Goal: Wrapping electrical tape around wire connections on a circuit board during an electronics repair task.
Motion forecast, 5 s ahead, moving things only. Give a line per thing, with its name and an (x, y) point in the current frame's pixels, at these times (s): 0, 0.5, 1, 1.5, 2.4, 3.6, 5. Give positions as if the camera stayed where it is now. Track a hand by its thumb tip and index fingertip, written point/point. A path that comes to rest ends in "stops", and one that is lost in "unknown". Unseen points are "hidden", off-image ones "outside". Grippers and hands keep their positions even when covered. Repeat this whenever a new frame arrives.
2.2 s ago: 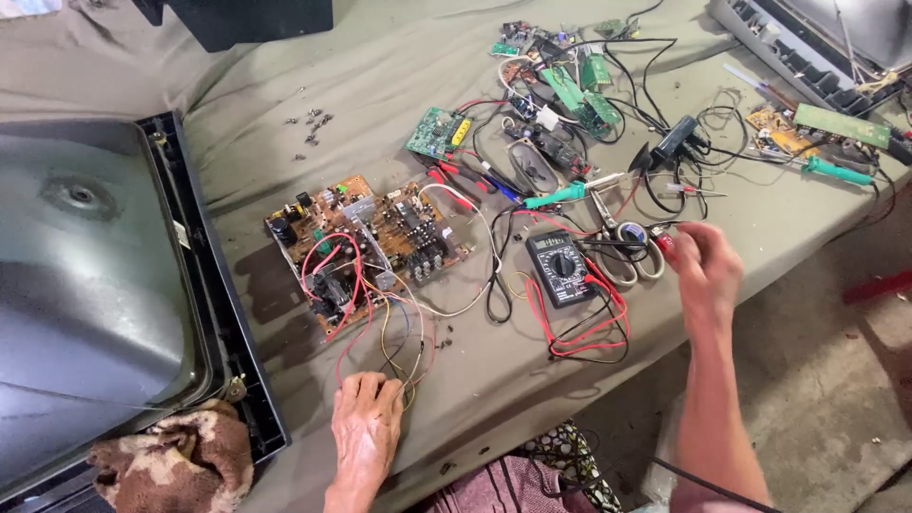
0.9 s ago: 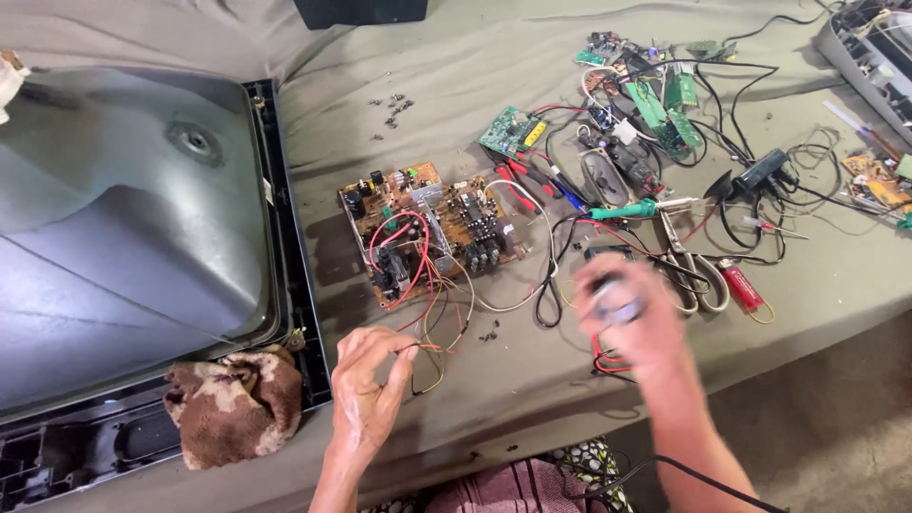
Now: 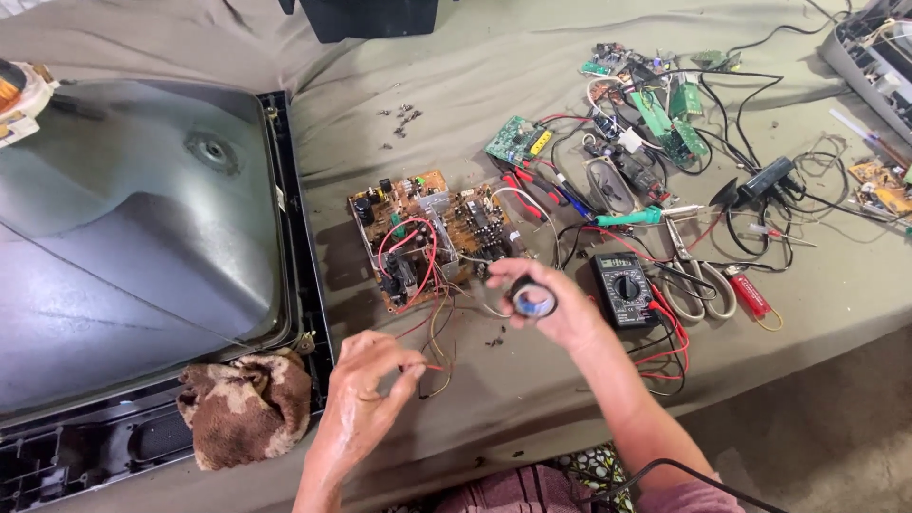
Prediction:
black electrical tape roll: (533, 299) (522, 282) (514, 336) (519, 340) (527, 347) (542, 257) (545, 332)
bunch of thin red and yellow wires: (435, 333) (424, 338) (413, 328) (422, 328) (436, 340) (452, 334) (461, 326)
white cable: (553, 245) (507, 312) (542, 282) (542, 282) (542, 282) (526, 305) (548, 284)
left hand: (421, 368)/(421, 374) (431, 400)/(431, 395) (414, 372)/(423, 374) (403, 360)/(417, 364) (450, 396)/(452, 402) (459, 397)/(462, 399) (416, 381)/(398, 363)
right hand: (531, 269)/(494, 272) (506, 289)/(507, 277) (490, 342)/(485, 319) (425, 393)/(428, 369) (515, 326)/(481, 322) (523, 262)/(525, 253) (521, 337)/(520, 348)

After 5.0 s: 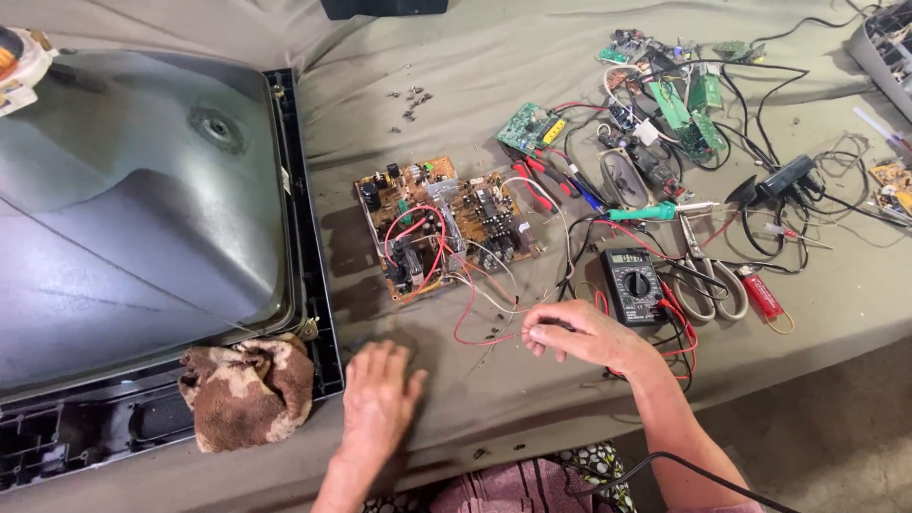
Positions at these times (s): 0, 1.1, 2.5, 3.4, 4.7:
black electrical tape roll: (556, 328) (541, 352) (551, 314) (491, 341) (474, 350)
bunch of thin red and yellow wires: (479, 325) (453, 331) (458, 304) stops
left hand: (420, 372)/(403, 352) (533, 376)/(533, 355) (445, 368)/(447, 346) (484, 366)/(486, 357) (472, 375)/(476, 372)
right hand: (531, 332)/(529, 344) (512, 361)/(498, 358) (555, 276)/(517, 279) (511, 354)/(481, 307) (502, 362)/(488, 322)

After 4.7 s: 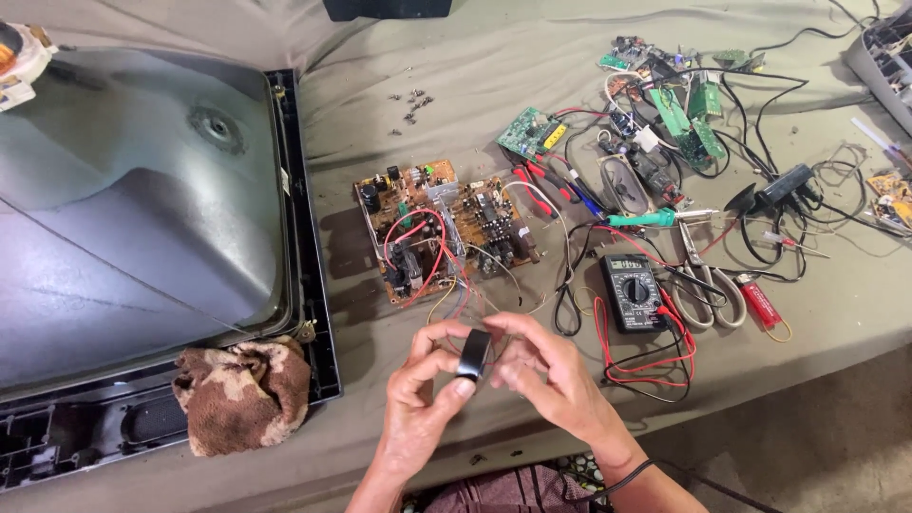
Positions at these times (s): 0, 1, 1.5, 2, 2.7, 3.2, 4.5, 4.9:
black electrical tape roll: (473, 355) (488, 355) (475, 363) (477, 373) (476, 388) (470, 378) (463, 379) (460, 385)
left hand: (470, 380)/(474, 377) (483, 385)/(486, 377) (477, 394)/(477, 382) (473, 401)/(476, 388) (458, 414)/(465, 408) (468, 408)/(473, 401) (454, 397)/(461, 399) (449, 405)/(464, 399)
right hand: (501, 367)/(487, 327) (515, 340)/(501, 318) (500, 357)/(499, 358) (514, 351)/(503, 348) (507, 359)/(498, 359) (491, 379)/(488, 357) (486, 379)/(477, 364) (493, 368)/(478, 369)

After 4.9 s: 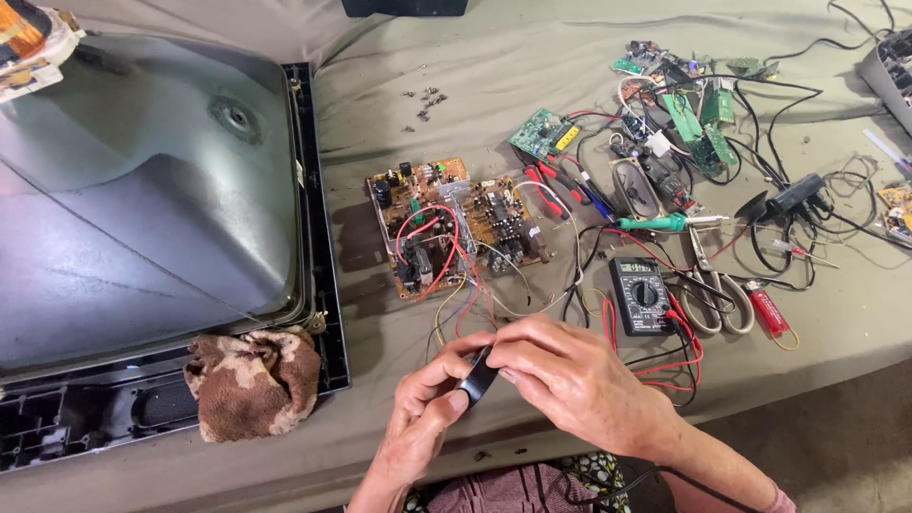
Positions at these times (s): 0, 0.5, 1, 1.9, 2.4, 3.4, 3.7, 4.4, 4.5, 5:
black electrical tape roll: (477, 378) (471, 370) (458, 370) (460, 369) (463, 371) (458, 365) (458, 365) (462, 375) (462, 375) (470, 382)
left hand: (465, 397)/(480, 392) (483, 396)/(480, 382) (475, 389)/(474, 380) (464, 385)/(475, 383) (472, 389)/(474, 382) (479, 376)/(467, 361) (481, 377)/(468, 359) (455, 392)/(454, 372) (458, 393)/(458, 345) (469, 398)/(473, 354)
right hand: (510, 362)/(495, 362) (494, 372)/(492, 359) (491, 351)/(482, 352) (486, 372)/(487, 360) (494, 356)/(493, 359) (493, 350)/(493, 361) (505, 349)/(497, 360) (499, 356)/(472, 350) (496, 364)/(474, 353) (494, 377)/(485, 365)

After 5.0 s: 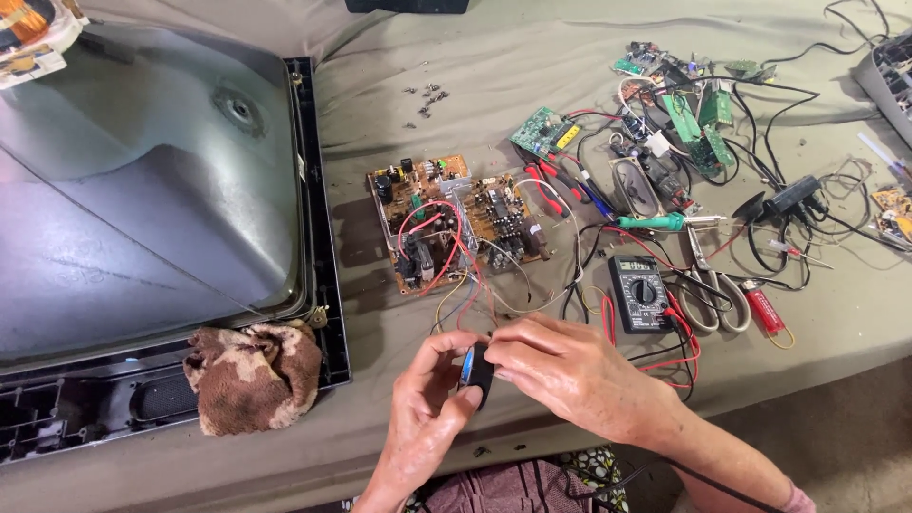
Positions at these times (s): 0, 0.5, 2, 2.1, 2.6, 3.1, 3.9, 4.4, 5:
black electrical tape roll: (476, 373) (478, 376) (482, 371) (484, 373) (475, 369) (484, 373) (490, 356) (509, 346) (506, 347)
left hand: (476, 389)/(479, 346) (484, 391)/(485, 349) (480, 386)/(483, 346) (480, 389)/(485, 345) (503, 385)/(469, 336) (483, 390)/(486, 343) (481, 382)/(468, 344) (485, 365)/(484, 356) (484, 359)/(481, 360)
right hand: (500, 369)/(491, 356) (502, 375)/(495, 363) (516, 354)/(492, 349) (506, 362)/(494, 355) (499, 345)/(500, 359) (508, 355)/(491, 346) (498, 393)/(496, 369) (522, 376)/(513, 361) (516, 377)/(510, 362)

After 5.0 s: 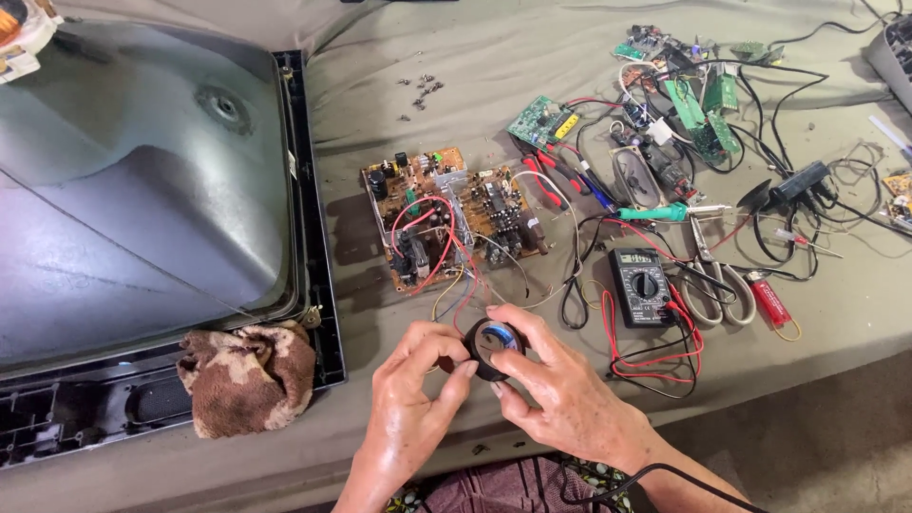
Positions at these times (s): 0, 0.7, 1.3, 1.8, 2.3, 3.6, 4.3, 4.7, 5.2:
black electrical tape roll: (494, 349) (490, 350) (490, 346) (489, 341) (485, 353) (499, 363) (511, 354) (509, 362) (521, 348)
bunch of thin red and yellow wires: (459, 298) (459, 298) (459, 298) (459, 298) (459, 298) (459, 298) (459, 298) (459, 298) (480, 288)
left hand: (470, 363)/(468, 363) (454, 365)/(458, 355) (446, 363)/(455, 370) (458, 348)/(451, 360) (455, 349)/(446, 365) (452, 359)/(450, 366) (449, 342)/(445, 339) (473, 330)/(467, 345) (487, 328)/(486, 341)
right hand: (505, 380)/(499, 365) (498, 379)/(492, 363) (504, 371)/(497, 363) (494, 370)/(493, 352) (497, 380)/(488, 360) (518, 389)/(515, 373) (526, 374)/(524, 370) (528, 373)/(526, 362) (514, 365)/(500, 318)

